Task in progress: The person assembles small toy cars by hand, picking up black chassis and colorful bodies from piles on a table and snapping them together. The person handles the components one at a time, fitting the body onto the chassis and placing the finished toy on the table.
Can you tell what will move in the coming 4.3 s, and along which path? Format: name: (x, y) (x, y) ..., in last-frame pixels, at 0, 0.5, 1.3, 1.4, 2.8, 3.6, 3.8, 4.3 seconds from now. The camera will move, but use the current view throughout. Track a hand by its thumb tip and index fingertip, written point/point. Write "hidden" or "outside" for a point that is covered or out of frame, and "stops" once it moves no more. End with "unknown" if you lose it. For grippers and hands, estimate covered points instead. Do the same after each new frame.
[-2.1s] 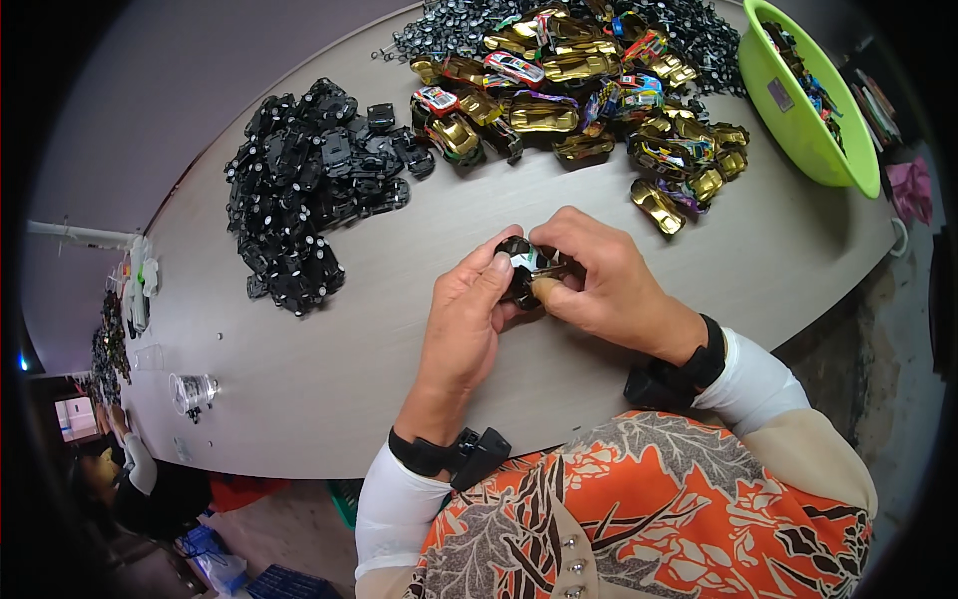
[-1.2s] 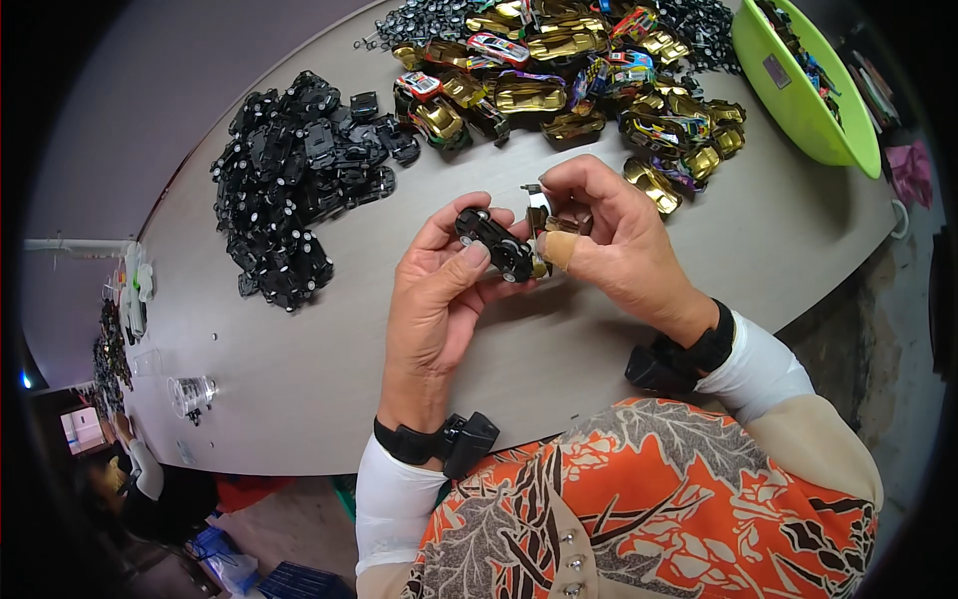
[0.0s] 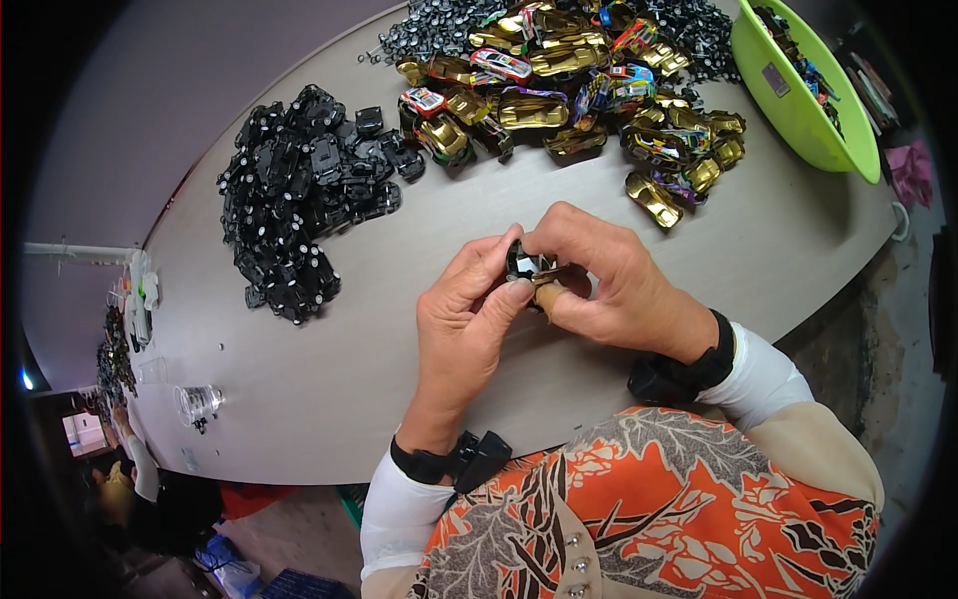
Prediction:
black toy car chassis: (519, 273) (526, 279) (509, 293) (514, 298) (506, 290) (527, 322) (479, 410) hidden
black and white toy car body: (528, 267) (531, 272) (511, 279) (517, 286) (504, 279) (529, 316) (482, 404) hidden
small metal hand tool: (560, 276) (556, 282) (560, 252) (560, 257) (569, 248) (565, 296) (539, 344) (676, 147)
left hand: (526, 284)/(519, 231) (514, 280)/(519, 240) (531, 288)/(523, 256) (534, 291)/(528, 260) (516, 275)/(516, 252) (541, 330)/(539, 325) (490, 414)/(495, 386) (319, 456)/(311, 438)
right hand: (551, 289)/(528, 256) (551, 289)/(530, 259) (549, 279)/(542, 266) (559, 262)/(552, 260) (566, 262)/(566, 257) (553, 319)/(560, 310) (539, 361)/(521, 353) (673, 159)/(677, 152)

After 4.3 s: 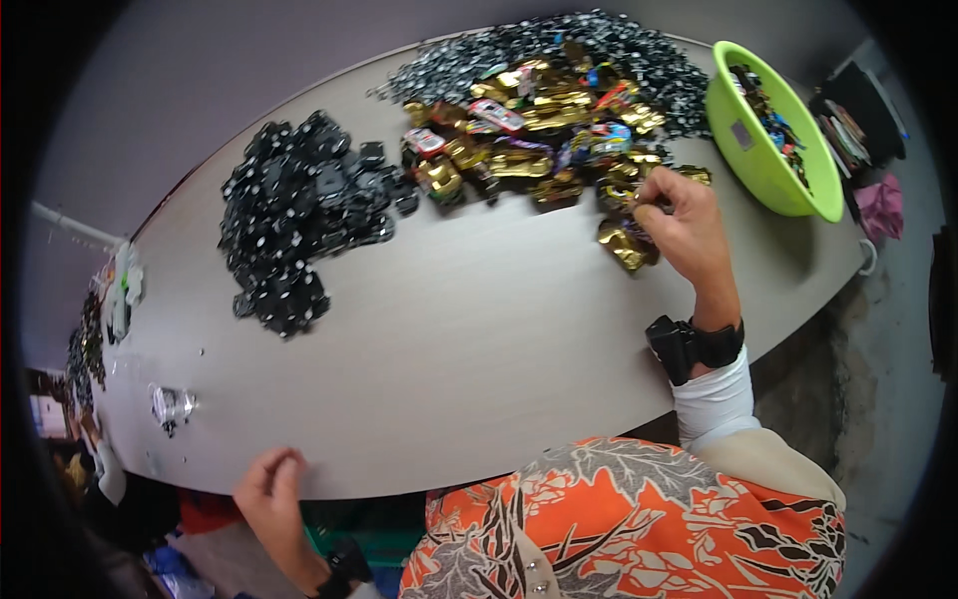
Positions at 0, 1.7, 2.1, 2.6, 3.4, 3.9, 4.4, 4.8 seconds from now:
small metal hand tool: (647, 201) (547, 288) (533, 297) (515, 309) (536, 305) (549, 291) (543, 313) (529, 320)
black toy car chassis: hidden (448, 315) (454, 315) (444, 316) (485, 317) (471, 315) (478, 321) (479, 317)
gold toy car body with green and red print: (623, 246) (623, 246) (522, 322) (500, 334) (508, 310) (519, 297) (503, 304) (493, 315)
left hand: (292, 467)/(286, 448) (453, 305)/(460, 272) (486, 321)/(471, 289) (475, 321)/(464, 288) (489, 328)/(483, 279) (475, 327)/(461, 280) (488, 335)/(467, 289) (499, 343)/(478, 296)
right hand: (643, 211)/(647, 205) (556, 294)/(558, 290) (542, 318)/(535, 308) (518, 321)/(518, 307) (514, 331)/(512, 291) (525, 316)/(532, 257) (516, 329)/(521, 284) (510, 337)/(499, 285)

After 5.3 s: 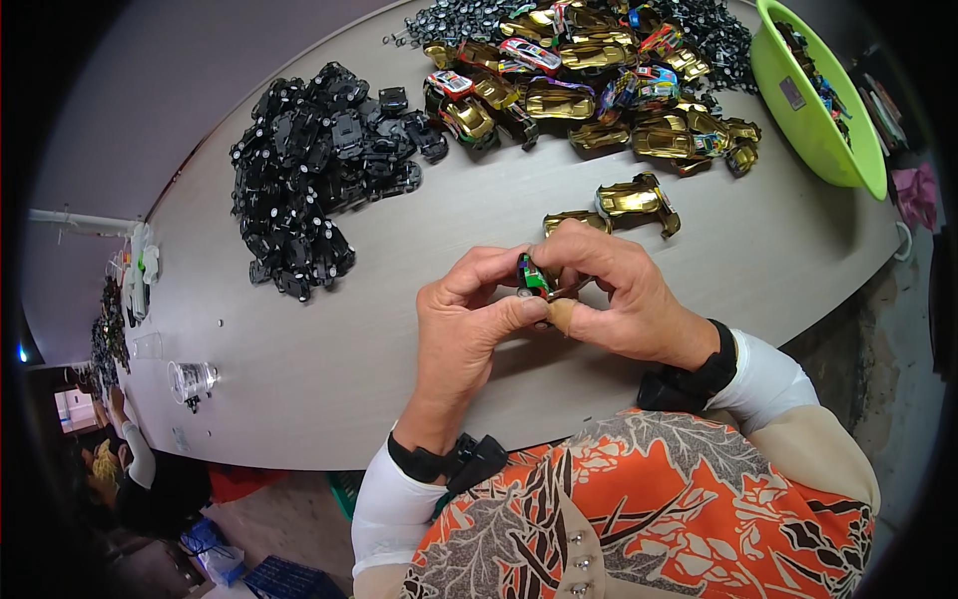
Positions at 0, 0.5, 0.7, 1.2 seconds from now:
black toy car chassis: (525, 280) (534, 285) (542, 281) (527, 301)
left hand: (541, 303)/(532, 250) (534, 290)/(536, 250) (536, 294)/(540, 252) (543, 313)/(537, 284)
right hand: (555, 304)/(535, 270) (555, 304)/(541, 269) (557, 301)/(546, 263) (584, 279)/(589, 282)

